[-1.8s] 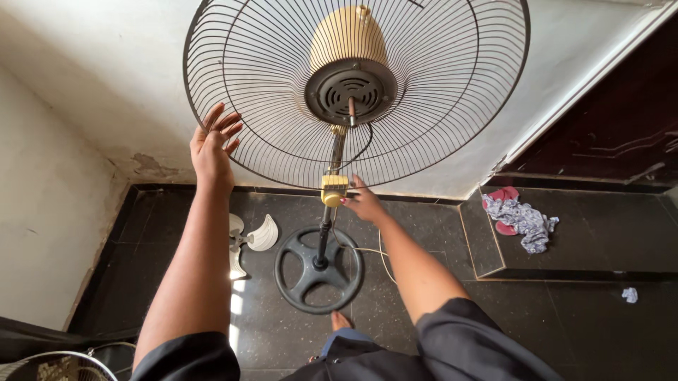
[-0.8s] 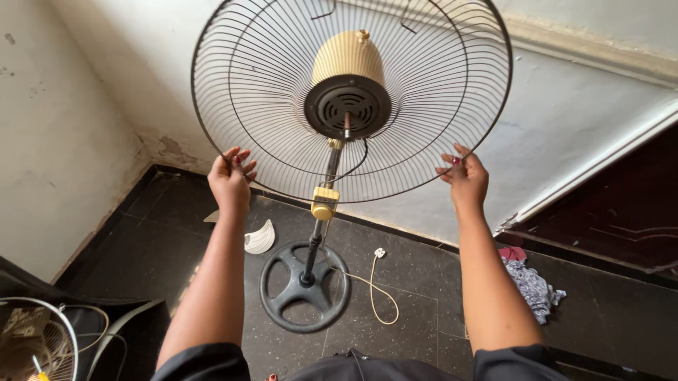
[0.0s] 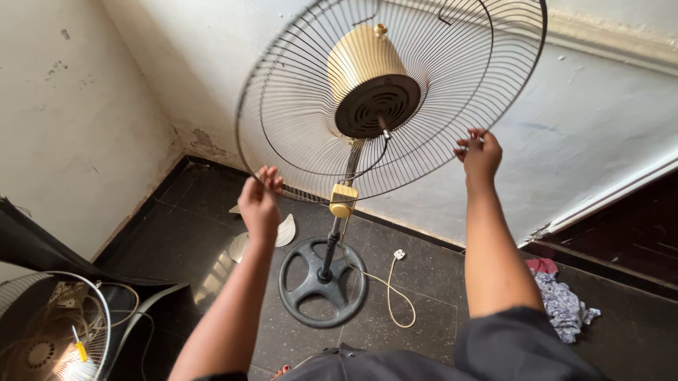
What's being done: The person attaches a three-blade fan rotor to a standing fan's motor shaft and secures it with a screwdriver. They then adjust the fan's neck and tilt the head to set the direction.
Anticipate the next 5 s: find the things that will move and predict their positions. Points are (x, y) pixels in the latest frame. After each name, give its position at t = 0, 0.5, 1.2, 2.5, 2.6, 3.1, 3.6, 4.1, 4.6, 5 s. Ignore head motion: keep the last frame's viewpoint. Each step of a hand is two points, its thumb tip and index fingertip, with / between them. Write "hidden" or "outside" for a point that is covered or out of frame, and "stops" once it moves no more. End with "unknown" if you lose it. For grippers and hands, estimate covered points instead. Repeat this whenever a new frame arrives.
left hand: (269, 180)/(269, 169) (254, 139)/(260, 132) (266, 150)/(263, 144) (257, 272)/(271, 262) (259, 277)/(275, 264) (208, 300)/(231, 287) (162, 332)/(182, 320) (209, 272)/(219, 266) (211, 263)/(219, 261) (201, 256)/(209, 253)
right hand: (474, 136)/(468, 132) (467, 194)/(467, 185) (465, 196)/(467, 188) (415, 264)/(395, 269) (411, 266)/(389, 270) (327, 288)/(303, 294) (258, 297)/(239, 310) (257, 255)/(250, 263) (270, 256)/(274, 258) (268, 256)/(268, 256)

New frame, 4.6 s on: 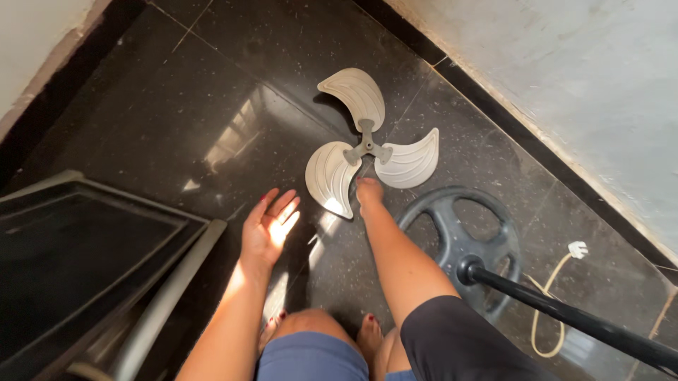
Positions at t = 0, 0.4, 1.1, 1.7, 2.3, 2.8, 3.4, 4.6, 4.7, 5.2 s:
left hand: (263, 200)/(277, 190) (248, 193)/(263, 183) (240, 253)/(258, 235) unknown
right hand: (356, 174)/(358, 176) (352, 173)/(351, 170) (393, 205)/(376, 209) unknown

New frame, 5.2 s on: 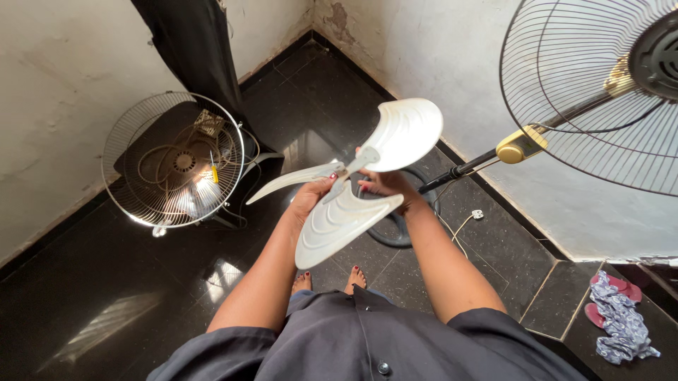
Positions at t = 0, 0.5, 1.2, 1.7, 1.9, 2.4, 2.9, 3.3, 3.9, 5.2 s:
three-blade fan rotor: (343, 174) (355, 180) (304, 205) (244, 250) (239, 250) (301, 214) (495, 189) (595, 166) (632, 114) (636, 109)
left hand: (332, 178)/(342, 179) (341, 184)/(353, 185) (281, 225)/(273, 211) (246, 255)/(230, 247) (246, 254)/(234, 244) (302, 218)/(301, 205) (501, 197)/(502, 183) (589, 171)/(596, 156) (637, 122)/(630, 114) (636, 114)/(618, 116)
right hand: (358, 184)/(361, 149) (364, 185)/(363, 169) (310, 200)/(313, 192) (253, 248)/(256, 241) (246, 252)/(248, 248) (312, 221)/(313, 217) (491, 210)/(499, 202) (595, 187)/(601, 182) (623, 139)/(629, 134) (638, 130)/(638, 124)

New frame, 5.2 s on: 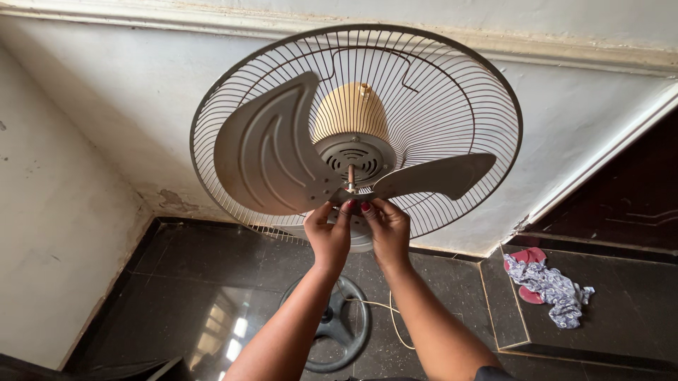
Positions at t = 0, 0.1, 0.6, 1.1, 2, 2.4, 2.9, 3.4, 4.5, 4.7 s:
standing fan with yellow motor and wire guard: (347, 254) (347, 254) (347, 254) (347, 254) (354, 244) (352, 243) (359, 241) (365, 242) (345, 241) (345, 241)
three-blade fan rotor: (352, 196) (352, 195) (354, 194) (364, 193) (337, 182) (312, 169) (312, 162) (324, 163) (311, 147) (311, 147)
left hand: (352, 201)/(346, 207) (350, 204)/(346, 202) (350, 205)/(347, 199) (360, 201)/(355, 196) (332, 187)/(330, 188) (303, 181)/(298, 168) (320, 184)/(302, 161) (321, 176)/(312, 154) (313, 209)/(292, 186) (295, 236)/(282, 221)
right hand: (365, 208)/(364, 203) (364, 206)/(362, 202) (412, 271)/(403, 239) (481, 100)/(425, 113) (421, 102)/(420, 89) (407, 129)/(425, 109) (428, 104)/(435, 94) (415, 110)/(410, 90) (427, 157)/(427, 154) (394, 248)/(392, 244)

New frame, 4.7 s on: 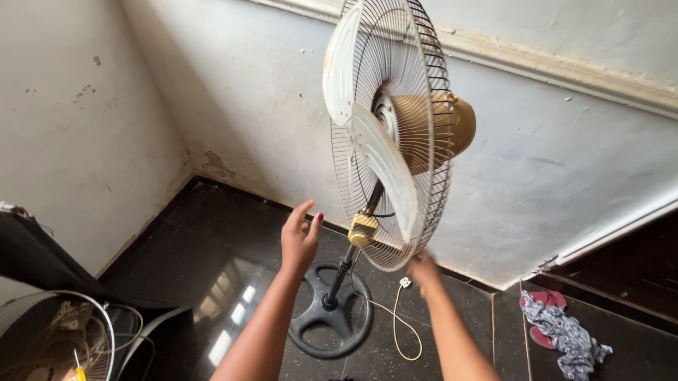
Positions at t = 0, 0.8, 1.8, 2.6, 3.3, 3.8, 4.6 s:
standing fan with yellow motor and wire guard: (362, 230) (362, 230) (352, 246) (373, 221) (369, 235) stops
left hand: (320, 217)/(312, 202) (299, 313)/(301, 307) (339, 347)/(334, 341) (354, 279)/(337, 265) (358, 281)/(352, 275) (349, 275)/(346, 273) (354, 274)/(347, 270)
right hand: (407, 255)/(406, 250) (360, 289)/(372, 280) (362, 225)/(364, 210) (353, 242)/(374, 244) (349, 244)/(352, 251) (350, 240)/(352, 249) (345, 243)/(348, 249)

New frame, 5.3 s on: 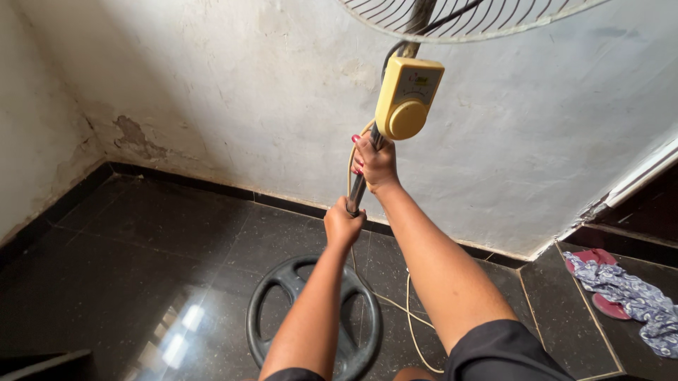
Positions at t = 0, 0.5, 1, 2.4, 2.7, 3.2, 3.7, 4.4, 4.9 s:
standing fan with yellow motor and wire guard: (408, 98) (409, 99) (413, 100) (410, 99) (412, 98) (414, 100) (413, 98) (407, 115) (400, 127)
left hand: (364, 211)/(351, 209) (366, 226)/(359, 221) (360, 207)/(349, 206) (360, 207)/(348, 205) (370, 221)/(364, 212) (373, 211)/(359, 211) (368, 203)/(355, 204) stops
right hand: (358, 139)/(360, 148) (357, 138)/(361, 149) (364, 134)/(366, 150) (360, 134)/(364, 152) (361, 138)/(367, 149) (363, 136)/(369, 149) (364, 136)/(368, 154) (357, 146)/(364, 160) (354, 158)/(358, 170)

